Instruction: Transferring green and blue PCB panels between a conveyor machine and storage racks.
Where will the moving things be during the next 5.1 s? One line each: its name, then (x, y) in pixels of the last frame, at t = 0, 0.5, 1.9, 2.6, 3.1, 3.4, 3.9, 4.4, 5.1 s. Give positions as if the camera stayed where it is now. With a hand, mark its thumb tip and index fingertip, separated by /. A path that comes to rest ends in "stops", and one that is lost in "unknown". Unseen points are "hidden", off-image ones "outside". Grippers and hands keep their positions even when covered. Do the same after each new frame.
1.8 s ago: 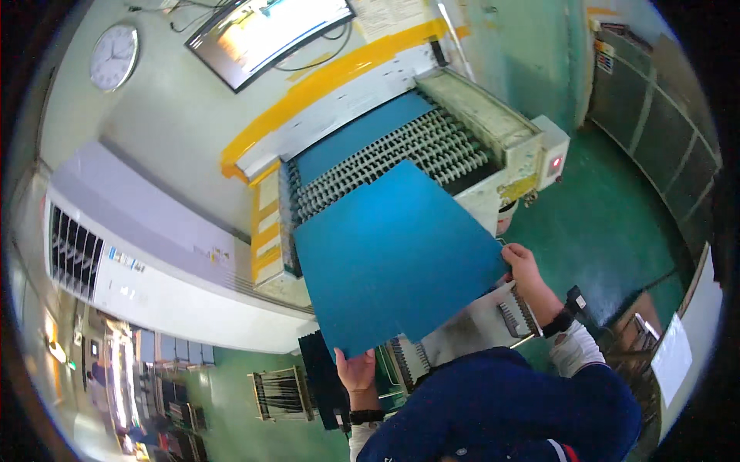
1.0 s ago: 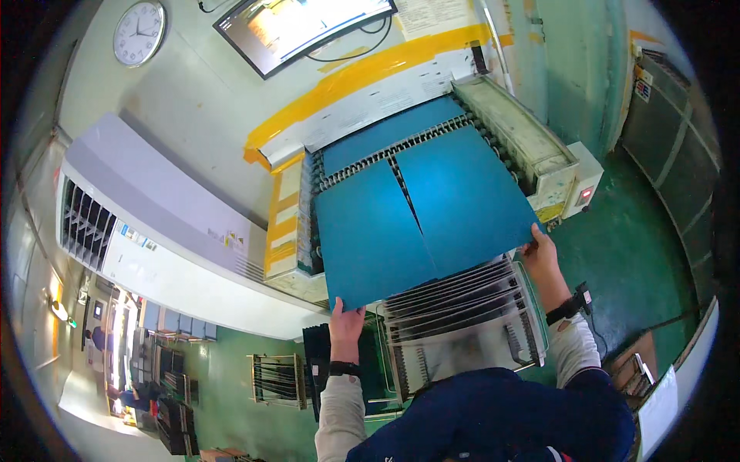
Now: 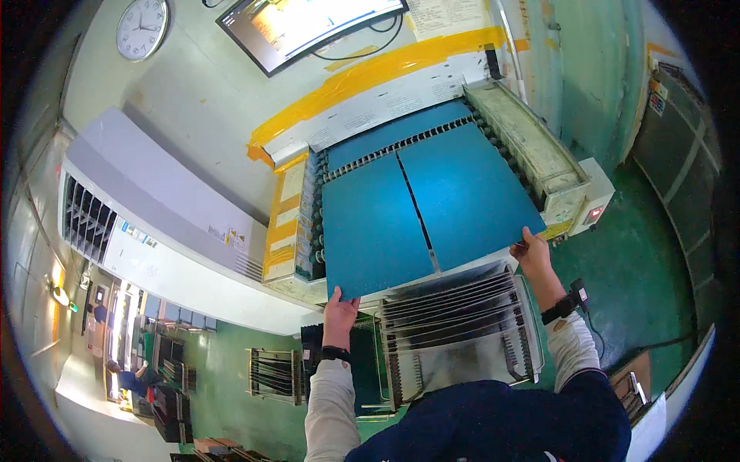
blue PCB panel: (375, 226) (374, 227) (300, 264) stops
blue PCB panel: (469, 194) (468, 192) (384, 240) stops
left hand: (336, 288)/(341, 281) (334, 291)/(342, 289) (391, 408)/(399, 405) (403, 432)/(407, 430) (398, 436)/(402, 435) (395, 439)/(398, 439) (383, 439)/(387, 439) (382, 434)/(385, 434) (383, 440)/(386, 440)
right hand: (527, 226)/(525, 234) (526, 225)/(525, 233) (461, 334)/(462, 329) (463, 332)/(467, 325) (466, 330)/(469, 324) (467, 323)/(470, 316) (471, 316)/(475, 311) stops

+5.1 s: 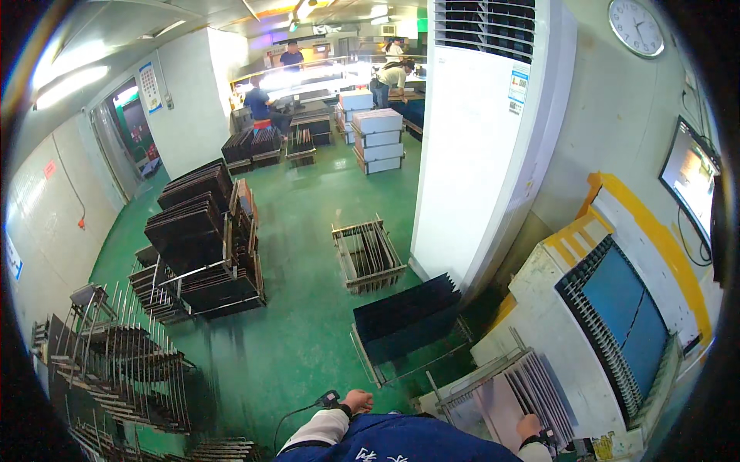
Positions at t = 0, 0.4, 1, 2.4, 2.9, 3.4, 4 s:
left hand: (372, 395)/(371, 397) (371, 396)/(370, 399) (369, 396)/(368, 399) (366, 400)/(365, 402) (371, 414)/(370, 415) (388, 425)/(386, 425) (479, 388)/(478, 384)

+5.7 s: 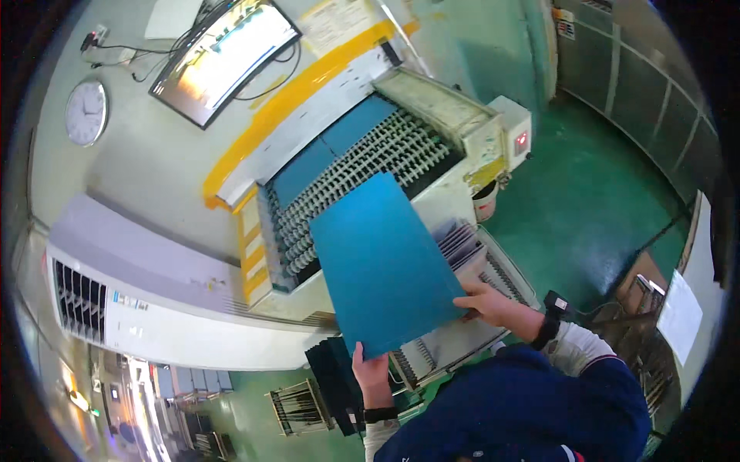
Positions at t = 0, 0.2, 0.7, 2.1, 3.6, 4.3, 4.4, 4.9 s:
blue PCB panel: (379, 268) (374, 262) (339, 260) (329, 230) (327, 219) stops
blue PCB panel: (395, 261) (405, 247) (417, 196) (407, 183) (405, 167) (405, 167) (405, 167) hidden
left hand: (356, 345)/(360, 336) (346, 343)/(351, 330) (324, 337)/(327, 326) (308, 301)/(313, 294) (400, 394)/(406, 388) (438, 417)/(442, 409) (446, 420)/(449, 413) (479, 428)/(482, 420)
right hand: (454, 296)/(446, 293) (468, 275)/(459, 271) (483, 201)/(476, 200) (460, 181)/(459, 183) (447, 289)/(440, 281) (444, 282)/(434, 274) (443, 277)/(436, 272) (440, 271)/(437, 266)

